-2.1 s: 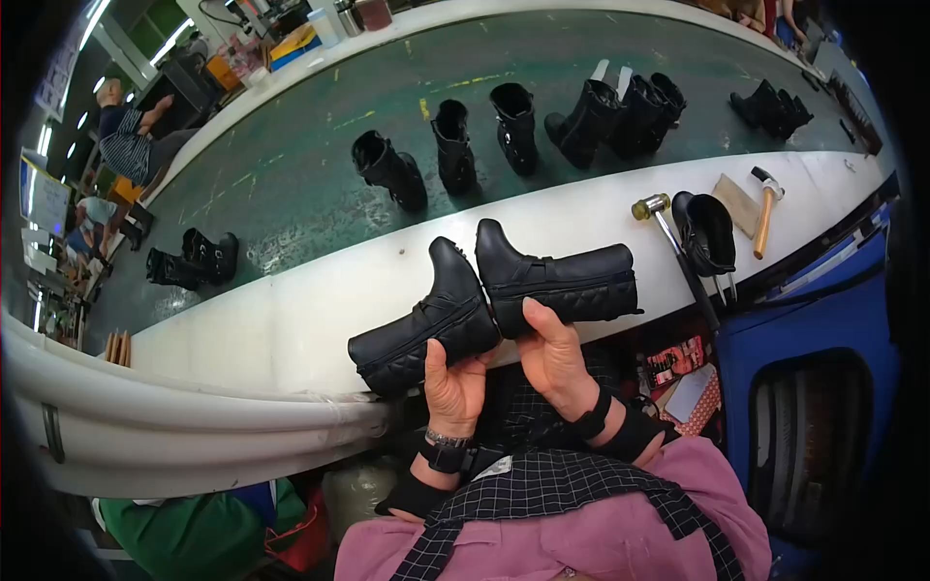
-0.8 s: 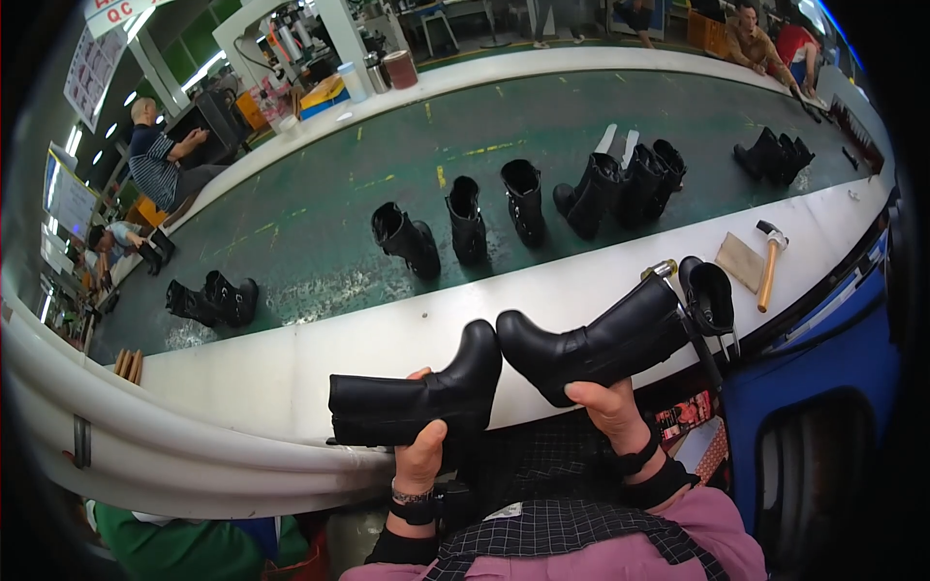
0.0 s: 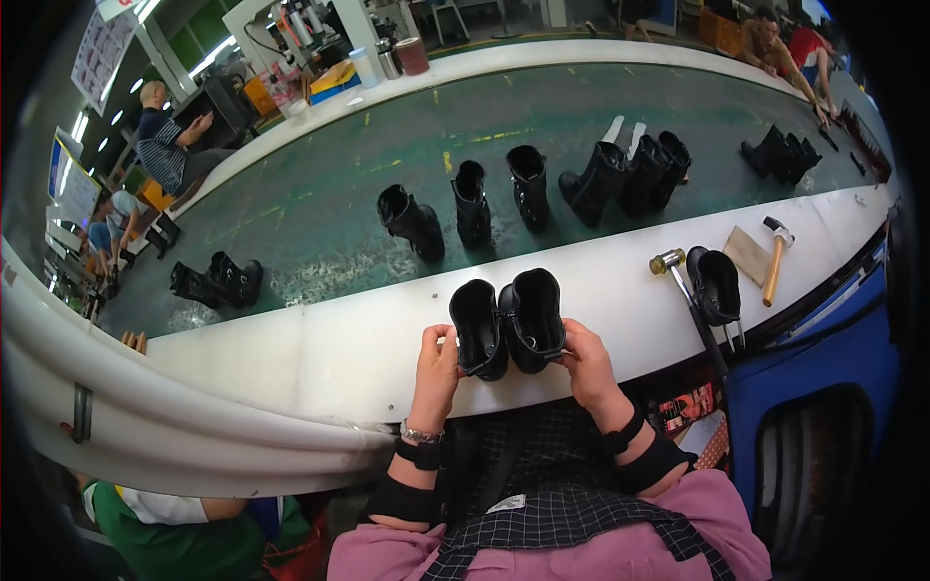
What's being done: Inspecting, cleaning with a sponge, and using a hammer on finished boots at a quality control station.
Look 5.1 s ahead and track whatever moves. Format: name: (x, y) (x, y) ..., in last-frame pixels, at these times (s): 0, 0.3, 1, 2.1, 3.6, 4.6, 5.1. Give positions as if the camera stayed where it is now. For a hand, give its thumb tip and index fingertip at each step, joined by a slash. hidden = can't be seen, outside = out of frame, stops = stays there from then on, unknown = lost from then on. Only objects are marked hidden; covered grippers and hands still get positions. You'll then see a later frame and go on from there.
black buckled boot: (478, 328) (488, 336) (508, 361) (454, 319) (458, 324) (452, 295) (427, 312)
black buckled boot: (532, 320) (541, 338) (605, 401) (543, 300) (537, 308) (494, 335) (466, 337)
left hand: (457, 333)/(458, 327) (465, 334)/(469, 318) (469, 359)/(492, 347) (436, 358)/(450, 339) (446, 362)/(457, 342) (459, 346)/(437, 320) (488, 356)/(458, 324)
right hand: (563, 336)/(542, 323) (545, 332)/(540, 318) (560, 335)/(538, 351) (578, 329)/(555, 327) (572, 334)/(550, 329) (521, 311)/(534, 287) (498, 360)/(495, 326)

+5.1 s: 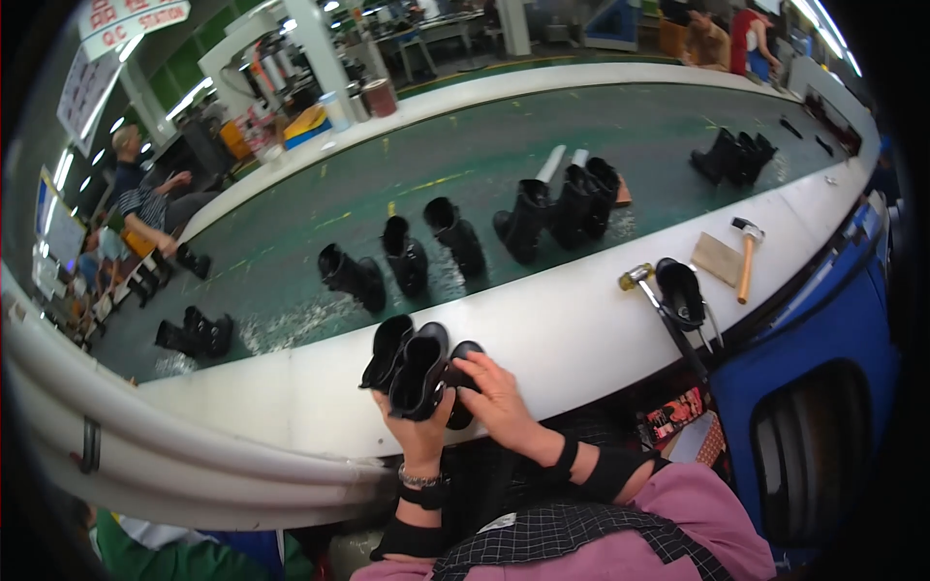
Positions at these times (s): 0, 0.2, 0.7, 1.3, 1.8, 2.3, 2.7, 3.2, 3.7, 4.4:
black buckled boot: (389, 353) (389, 336) (258, 298) (277, 294) (274, 309) stops
black buckled boot: (432, 375) (424, 379) (290, 315) (303, 294) stops
black buckled boot: (352, 277) (352, 277) (352, 277) (352, 277) (369, 265) (384, 269) (397, 256) (348, 283) (349, 302) (443, 411)
black buckled boot: (405, 257) (405, 257) (405, 257) (405, 257) (405, 257) (419, 262) (434, 282) (424, 274) (462, 272) (536, 351)
left hand: (454, 391)/(421, 362) (408, 367)/(386, 355) (271, 294)/(255, 301) (300, 320)/(275, 312) (362, 279)/(360, 239) (418, 296)/(431, 251) (400, 268)/(376, 253) (357, 277)/(347, 288) (341, 305)/(348, 316) (422, 402)/(420, 389)
right hand: (464, 394)/(459, 361) (478, 407)/(467, 372) (496, 403)/(488, 382) (500, 403)/(487, 388) (501, 405)/(488, 394) (497, 404)/(486, 396) (491, 384)/(484, 376) (444, 292)/(461, 295) (482, 253)/(500, 266) (575, 335)/(566, 315)

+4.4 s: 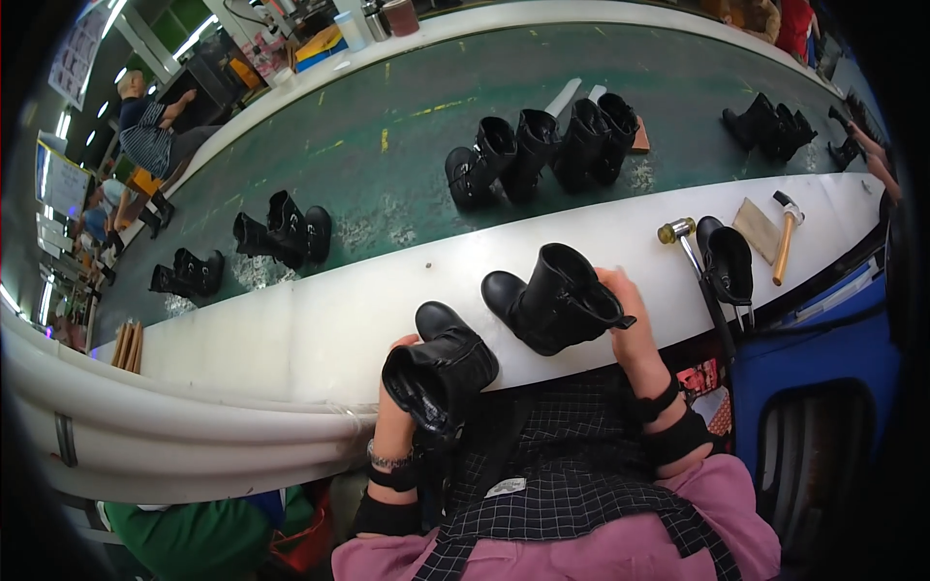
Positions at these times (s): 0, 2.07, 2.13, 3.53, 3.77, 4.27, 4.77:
black buckled boot: (439, 367) (459, 273) (457, 266) (483, 274) (484, 273) (489, 275) (399, 314)
black buckled boot: (552, 302) (558, 254) (557, 248) (553, 258) (556, 258) (559, 261) (593, 275)
left hand: (418, 350)/(418, 334) (426, 309)/(444, 282) (425, 310)/(441, 284) (457, 322)/(471, 303) (460, 323)/(474, 303) (448, 324)/(467, 302) (376, 344)/(406, 323)
right hand: (600, 289)/(590, 264) (605, 249)/(567, 246) (609, 252)/(572, 247) (590, 292)/(564, 282) (593, 294)/(566, 281) (604, 289)/(570, 281) (630, 274)/(590, 286)

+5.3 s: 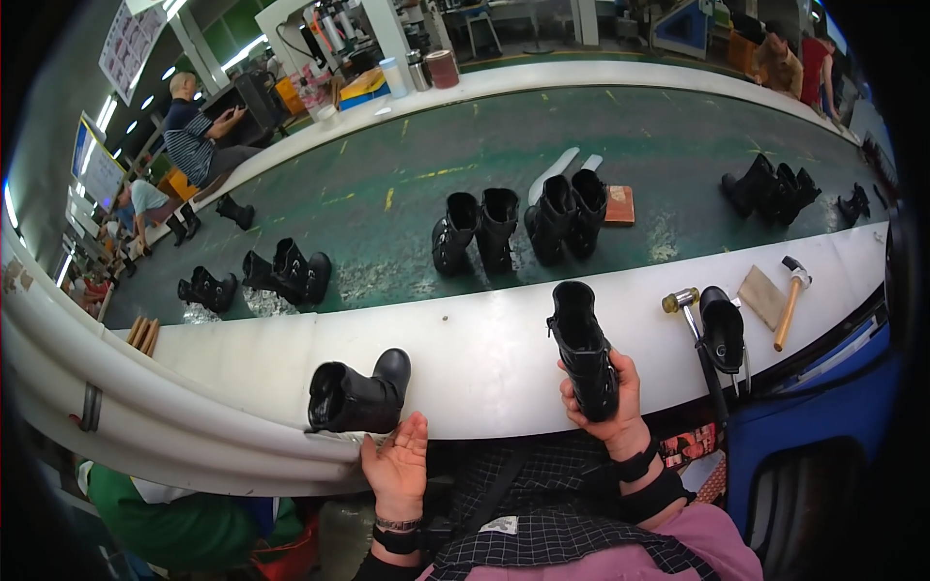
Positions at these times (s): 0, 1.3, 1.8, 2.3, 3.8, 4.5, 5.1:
black buckled boot: (586, 350) (602, 385) (613, 413) (577, 414) (580, 324) stops
black buckled boot: (455, 232) (467, 333) (539, 441) (524, 425) (499, 329) stops
left hand: (366, 430)/(396, 416) (419, 363)/(455, 330) (514, 431)/(514, 403) (521, 394)/(525, 366) (470, 359)/(487, 349) unknown
right hand: (617, 348)/(571, 361) (617, 353)/(563, 347) (622, 367)/(560, 347) (603, 367)/(560, 348) (612, 356)/(586, 344) stops

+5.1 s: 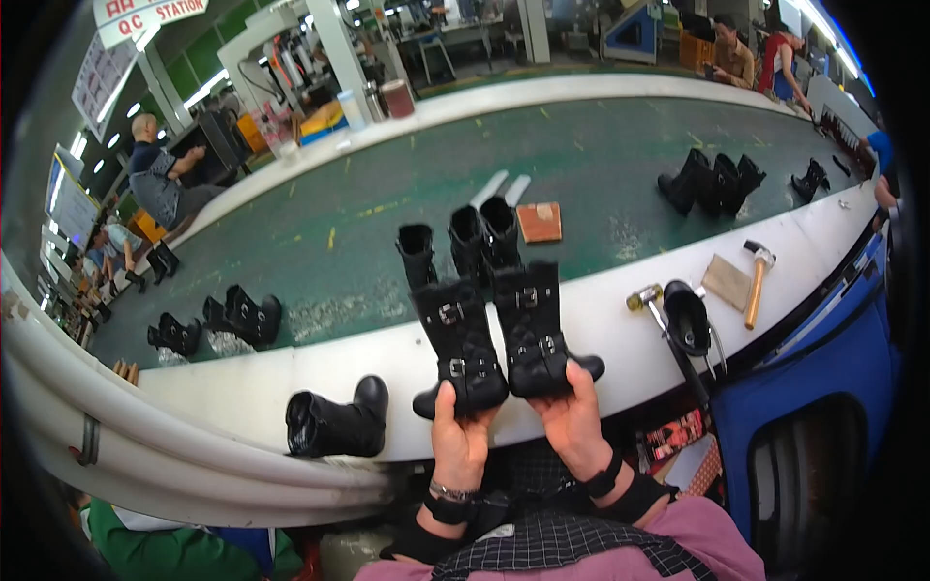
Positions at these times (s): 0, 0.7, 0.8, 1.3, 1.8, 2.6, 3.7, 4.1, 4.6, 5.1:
black buckled boot: (536, 333) (538, 333) (534, 338) (616, 327) (656, 337) stops
black buckled boot: (462, 350) (460, 349) (457, 348) (392, 397) (382, 390) (395, 389) (446, 439) (480, 433) (450, 343) (436, 338)
black buckled boot: (417, 256) (417, 256) (417, 256) (417, 256) (417, 256) (415, 267) (502, 427) (531, 435) (504, 409) (522, 313)
left hand: (444, 384)/(459, 368) (443, 387)/(460, 370) (433, 383)/(454, 366) (384, 413)/(423, 399) (383, 411)/(410, 398) (390, 412)/(423, 397) (423, 409)/(473, 394) (444, 401)/(495, 389) (424, 386)/(455, 367) (425, 380)/(434, 362)
right hand: (574, 363)/(548, 353) (578, 362)/(549, 354) (578, 359)/(543, 356) (630, 342)/(585, 345) (667, 360)/(632, 359) (409, 278)/(422, 260) (552, 503)/(548, 493) (515, 431)/(520, 366) (528, 356)/(503, 372) (561, 338)/(533, 336)

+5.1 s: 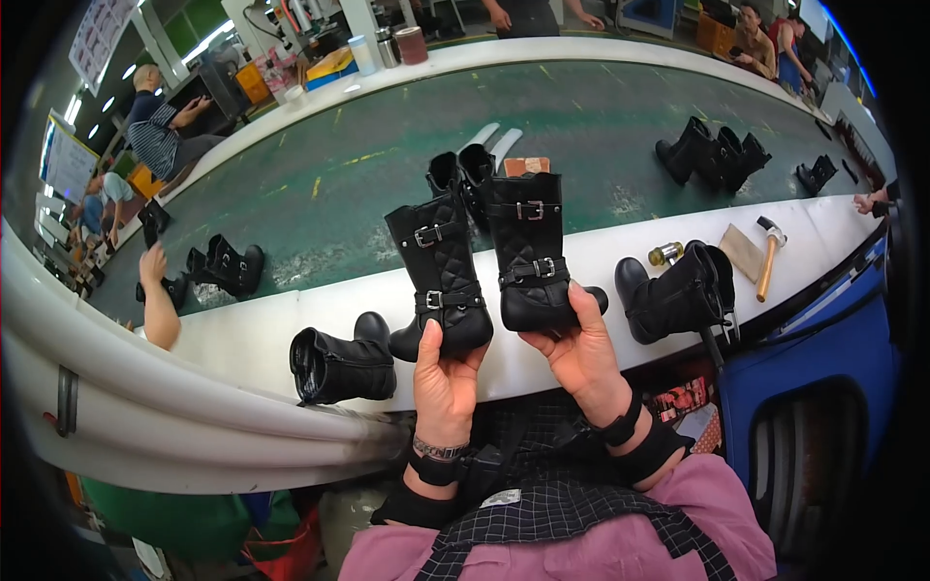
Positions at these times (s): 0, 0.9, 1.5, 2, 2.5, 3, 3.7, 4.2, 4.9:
black buckled boot: (442, 277) (445, 281) (447, 283) (449, 283) (449, 286) (454, 285) (456, 286) (514, 333) (449, 296)
black buckled boot: (535, 256) (536, 265) (536, 266) (537, 268) (534, 271) (537, 268) (541, 268) (576, 308) (496, 317)
right hand: (577, 284)/(546, 281) (571, 296)/(545, 293) (572, 296)/(545, 293) (572, 297)/(544, 296) (571, 298)/(538, 294) (577, 295)/(546, 291) (582, 297)/(549, 288) (539, 311)/(535, 284) (528, 327)/(520, 301)

